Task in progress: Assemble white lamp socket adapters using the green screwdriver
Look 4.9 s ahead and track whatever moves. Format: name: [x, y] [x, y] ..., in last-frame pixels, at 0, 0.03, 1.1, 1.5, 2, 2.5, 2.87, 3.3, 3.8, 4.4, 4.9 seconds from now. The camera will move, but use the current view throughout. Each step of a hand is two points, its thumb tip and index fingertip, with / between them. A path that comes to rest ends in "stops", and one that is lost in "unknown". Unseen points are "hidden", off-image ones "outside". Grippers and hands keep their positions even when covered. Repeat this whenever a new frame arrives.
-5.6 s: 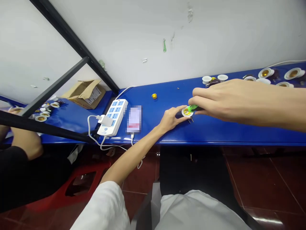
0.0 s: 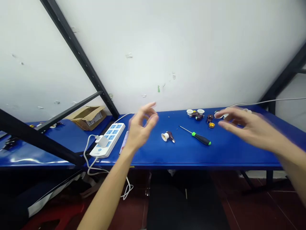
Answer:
green and black screwdriver: [198, 137] [198, 137] [198, 137] [198, 137] [195, 134] [191, 116] [186, 123] [185, 123] [184, 124] [184, 123] [200, 108]
assembled white lamp socket adapter: [167, 136] [167, 136] [225, 118] [220, 120] [217, 120] stops
left hand: [160, 117]/[159, 104] [164, 125]/[161, 112] [205, 121]/[203, 112] [188, 123]/[187, 118] [172, 116]/[173, 115] [175, 118]/[176, 117] [174, 117]/[175, 117] [173, 118]/[175, 117] [173, 118]/[174, 118] [173, 118]/[174, 117] [174, 117]/[175, 115]
right hand: [221, 125]/[218, 118] [216, 129]/[214, 123] [226, 121]/[229, 118] [223, 121]/[227, 118] [196, 138]/[198, 137] [191, 118]/[191, 117] [187, 126]/[187, 125] [186, 126]/[186, 126] [185, 127]/[185, 127] [186, 126]/[185, 125] [201, 110]/[202, 109]

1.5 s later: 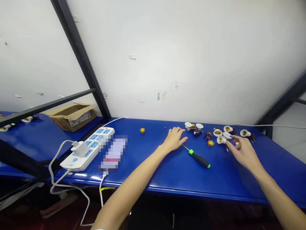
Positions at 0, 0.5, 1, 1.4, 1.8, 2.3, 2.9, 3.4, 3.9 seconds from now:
green and black screwdriver: [196, 157] [193, 152] [190, 130] [184, 138] [183, 138] [181, 138] [182, 137] [200, 122] [198, 123]
left hand: [187, 138]/[186, 132] [170, 128]/[171, 126] [173, 130]/[174, 129] [172, 130]/[173, 129] [171, 130]/[173, 130] [171, 130]/[172, 130] [171, 130]/[172, 129] [172, 129]/[173, 127] [173, 133]/[174, 133]
right hand: [224, 141]/[228, 137] [195, 158]/[197, 156] [190, 133]/[190, 131] [185, 140]/[185, 140] [184, 141]/[184, 140] [183, 141]/[183, 141] [184, 140]/[183, 140] [201, 125]/[202, 124] [200, 124]/[200, 122]

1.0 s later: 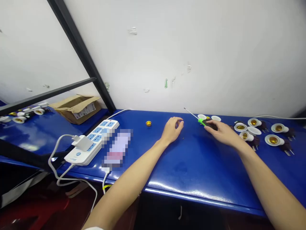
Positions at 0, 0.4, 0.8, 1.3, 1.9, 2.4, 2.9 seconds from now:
green and black screwdriver: [203, 123] [195, 132] [194, 132] [192, 132] [193, 131] [217, 114] [215, 114]
right hand: [203, 126]/[203, 124] [196, 135]/[196, 134] [196, 135]/[195, 135] [194, 136]/[194, 136] [195, 135]/[194, 134] [219, 118]/[219, 115] [218, 116]/[217, 114]

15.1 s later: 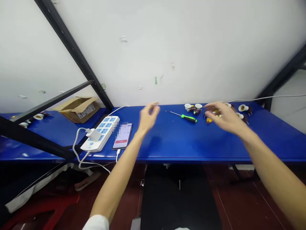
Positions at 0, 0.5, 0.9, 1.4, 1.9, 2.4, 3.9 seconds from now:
white socket shell: [188, 107] [188, 107] [188, 107] [188, 107] [188, 107] [190, 101] [179, 120]
dark brown plug base: [197, 111] [197, 111] [197, 111] [197, 111] [197, 111] [197, 111] [199, 105]
left hand: [159, 105]/[159, 104] [174, 122]/[174, 123] [173, 120]/[172, 122] [171, 118]/[173, 117] [171, 119]/[174, 118] [172, 120]/[175, 118] [181, 124]/[182, 117]
right hand: [202, 114]/[202, 110] [182, 116]/[183, 113] [213, 101]/[213, 99] [200, 108]/[199, 105] [190, 107]/[191, 102] [187, 103]/[189, 96] [198, 106]/[196, 102]

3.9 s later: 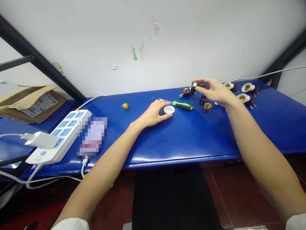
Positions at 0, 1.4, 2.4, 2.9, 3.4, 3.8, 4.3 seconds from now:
white socket shell: [169, 110] [153, 104] stops
dark brown plug base: [194, 88] [185, 91] [174, 115] [175, 118] stops
left hand: [171, 115]/[172, 105] [166, 104]/[163, 87] [178, 120]/[178, 114] [179, 122]/[179, 117] stops
right hand: [193, 89]/[189, 84] [186, 83]/[181, 87] [194, 95]/[193, 95] [194, 95]/[192, 98] [198, 97]/[194, 97] [193, 95]/[191, 90] [187, 103]/[184, 96]

